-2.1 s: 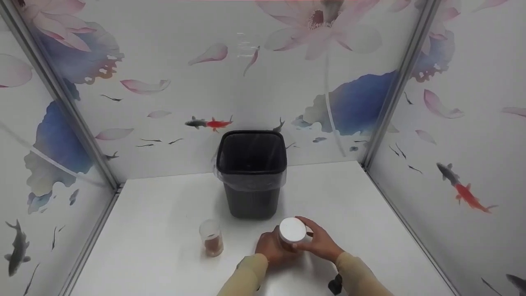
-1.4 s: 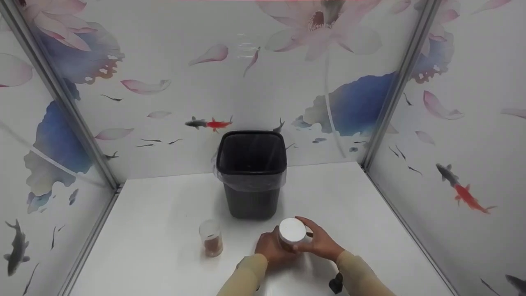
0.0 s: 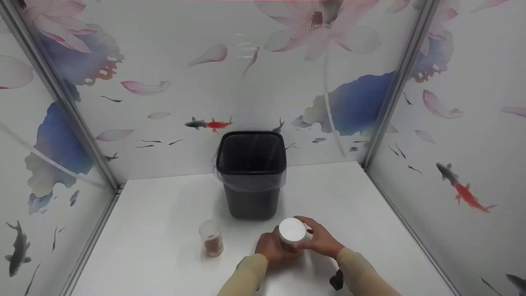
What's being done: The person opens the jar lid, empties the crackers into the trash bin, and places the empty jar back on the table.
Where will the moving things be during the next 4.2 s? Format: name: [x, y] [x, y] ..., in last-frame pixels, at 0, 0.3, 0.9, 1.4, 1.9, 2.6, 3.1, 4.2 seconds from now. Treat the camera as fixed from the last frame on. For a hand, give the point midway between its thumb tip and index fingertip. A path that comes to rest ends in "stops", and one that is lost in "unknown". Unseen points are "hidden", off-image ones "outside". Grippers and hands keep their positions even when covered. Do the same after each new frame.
white round jar lid: [293, 229] [292, 230] [292, 229] [292, 229] [293, 230] [292, 229] [294, 223] [326, 228]
right hand: [297, 230] [298, 229] [297, 231] [299, 229] [298, 231] [298, 229] [300, 224] [330, 230]

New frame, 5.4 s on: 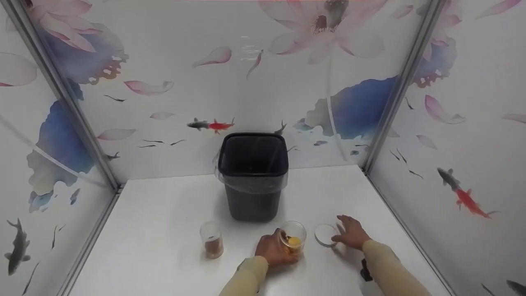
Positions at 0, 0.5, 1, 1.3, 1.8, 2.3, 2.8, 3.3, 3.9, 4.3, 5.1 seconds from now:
wide clear plastic jar: [293, 238] [293, 239] [292, 239] [293, 239] [280, 241] [237, 223] [198, 159] [204, 152] [217, 151] [219, 152] [222, 149]
yellow crackers: [293, 243] [294, 244] [293, 243] [294, 244] [282, 247] [239, 231] [196, 166] [202, 160] [212, 158] [214, 158] [223, 156]
left hand: [296, 246] [296, 246] [295, 245] [296, 246] [285, 250] [247, 232] [203, 167] [202, 157] [210, 153] [212, 151] [217, 145]
right hand: [338, 227] [304, 173] [284, 164] stops

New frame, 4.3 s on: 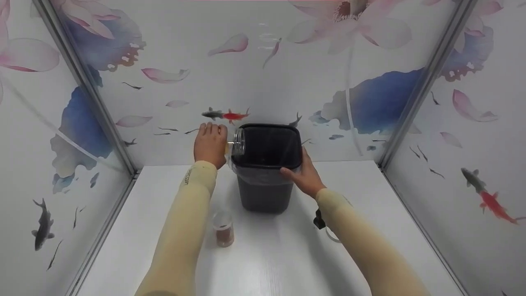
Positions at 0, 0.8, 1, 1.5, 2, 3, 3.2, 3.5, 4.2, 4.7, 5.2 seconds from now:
wide clear plastic jar: [233, 142] [236, 140] [238, 139] [238, 138] [242, 140] [243, 137] [242, 137] [242, 134] [251, 213] [280, 246] [298, 239]
yellow crackers: [228, 149] [236, 147] [238, 145] [238, 143] [240, 145] hidden hidden hidden hidden hidden hidden
left hand: [226, 141] [231, 136] [233, 134] [232, 133] [236, 130] [238, 126] [236, 128] [237, 133] [256, 214] [283, 247] [300, 242]

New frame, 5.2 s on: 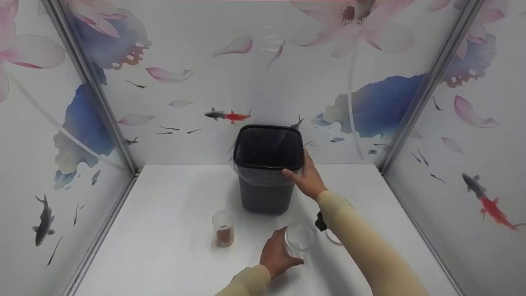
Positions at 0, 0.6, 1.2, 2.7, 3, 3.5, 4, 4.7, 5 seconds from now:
left hand: [299, 243] [303, 239] [299, 237] [217, 238] [227, 234] [231, 230] stops

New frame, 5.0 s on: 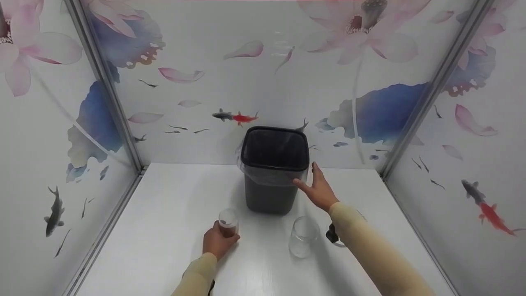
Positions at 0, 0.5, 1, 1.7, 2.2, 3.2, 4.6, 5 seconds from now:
right hand: [309, 172] [297, 193] [247, 210] [232, 216] [230, 216] [229, 218] stops

